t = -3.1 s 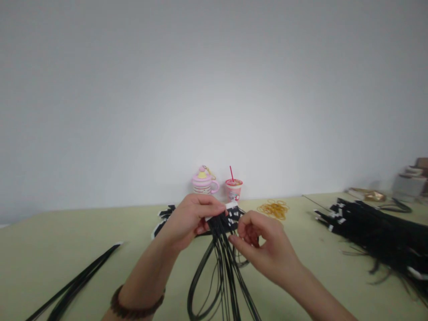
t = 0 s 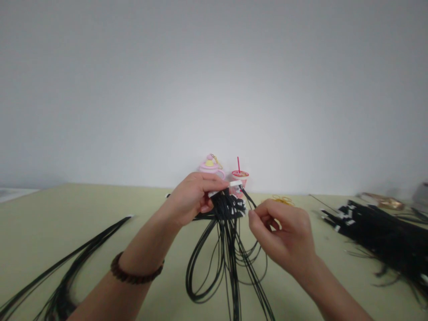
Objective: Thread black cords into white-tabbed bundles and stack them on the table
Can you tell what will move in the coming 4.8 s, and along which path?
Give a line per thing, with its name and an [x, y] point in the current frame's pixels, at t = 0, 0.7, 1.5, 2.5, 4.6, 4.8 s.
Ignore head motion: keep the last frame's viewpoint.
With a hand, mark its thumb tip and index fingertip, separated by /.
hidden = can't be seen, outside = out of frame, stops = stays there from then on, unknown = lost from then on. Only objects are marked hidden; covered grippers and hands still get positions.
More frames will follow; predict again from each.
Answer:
right hand: [254, 212]/[259, 230] [251, 212]/[255, 228] [250, 205]/[250, 213] [239, 214]/[239, 219] [354, 172]/[348, 181] [276, 201]/[280, 214]

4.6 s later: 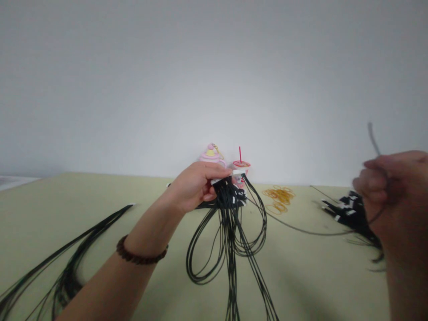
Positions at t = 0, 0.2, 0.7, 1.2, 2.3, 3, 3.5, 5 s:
black cord bundle with white tab: [228, 221] [229, 221] [229, 221] [229, 221] [233, 226] [232, 225] [224, 214] [249, 235]
left hand: [233, 173]/[231, 182] [232, 173]/[232, 180] [234, 173]/[234, 181] [233, 172]/[240, 173] [240, 179]/[235, 189] [240, 177]/[234, 186] [231, 166]/[229, 175] [262, 165]/[259, 187]
right hand: [371, 160]/[364, 170] [282, 191]/[286, 204] [258, 197]/[258, 213] [258, 197]/[258, 212] [251, 195]/[255, 209] [254, 192]/[255, 193] [254, 206]/[246, 197] [262, 225]/[272, 251]

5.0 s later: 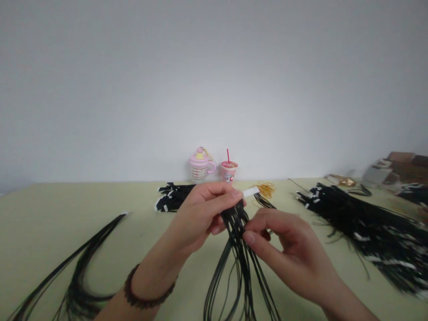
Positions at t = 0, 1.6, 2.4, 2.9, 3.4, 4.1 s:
black cord bundle with white tab: [237, 241] [249, 307] [254, 290] [255, 297] [255, 294] [256, 316]
left hand: [244, 191]/[243, 206] [258, 233]/[254, 245] [258, 228]/[255, 241] [261, 232]/[256, 248] [261, 232]/[257, 247] [258, 252]/[253, 264]
right hand: [245, 233]/[251, 248] [281, 315]/[274, 294] unknown

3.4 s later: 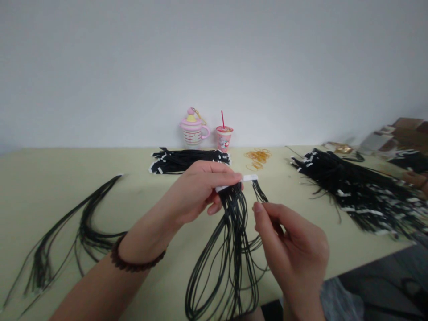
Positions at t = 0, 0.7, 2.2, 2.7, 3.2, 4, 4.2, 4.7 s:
black cord bundle with white tab: [233, 228] [236, 245] [208, 255] [207, 255] [200, 251] [205, 253] [205, 254] [203, 257]
left hand: [245, 179]/[239, 192] [243, 200]/[237, 209] [218, 215]/[214, 228] [217, 214]/[215, 225] [209, 212]/[211, 216] [215, 212]/[213, 226] [216, 213]/[210, 230] [217, 217]/[210, 229]
right hand: [258, 212]/[254, 218] [255, 217]/[253, 225] [229, 273]/[221, 261] [223, 266]/[215, 262] [224, 284]/[219, 284] [226, 262]/[214, 254] [215, 255]/[210, 253] [216, 249]/[212, 265]

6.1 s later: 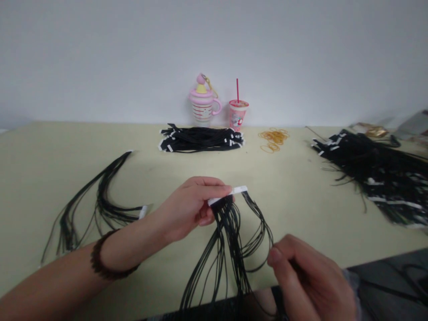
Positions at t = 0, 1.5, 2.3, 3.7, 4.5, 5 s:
black cord bundle with white tab: [229, 235] [212, 199] [218, 156] [176, 144] [185, 148] [190, 147]
left hand: [235, 189]/[229, 200] [220, 132]/[210, 151] [222, 95]/[214, 111] [177, 63]/[179, 88] [194, 65]/[195, 96] [195, 61]/[194, 95]
right hand: [272, 254]/[276, 282] [246, 162]/[244, 178] [235, 117]/[235, 137] [268, 121]/[259, 127] [231, 141]/[248, 124] [226, 143]/[206, 142]

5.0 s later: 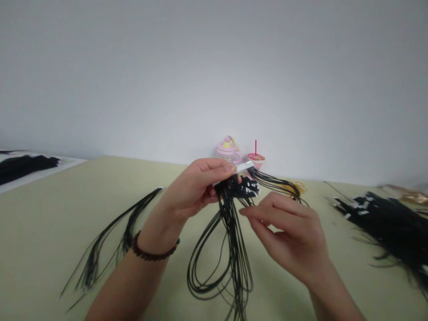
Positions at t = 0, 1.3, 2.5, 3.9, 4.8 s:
black cord bundle with white tab: [229, 219] [228, 211] [237, 215] [239, 222] [228, 216]
left hand: [239, 169]/[235, 183] [230, 165]/[226, 174] [240, 167]/[239, 180] [248, 179]/[242, 189] [237, 170]/[235, 180]

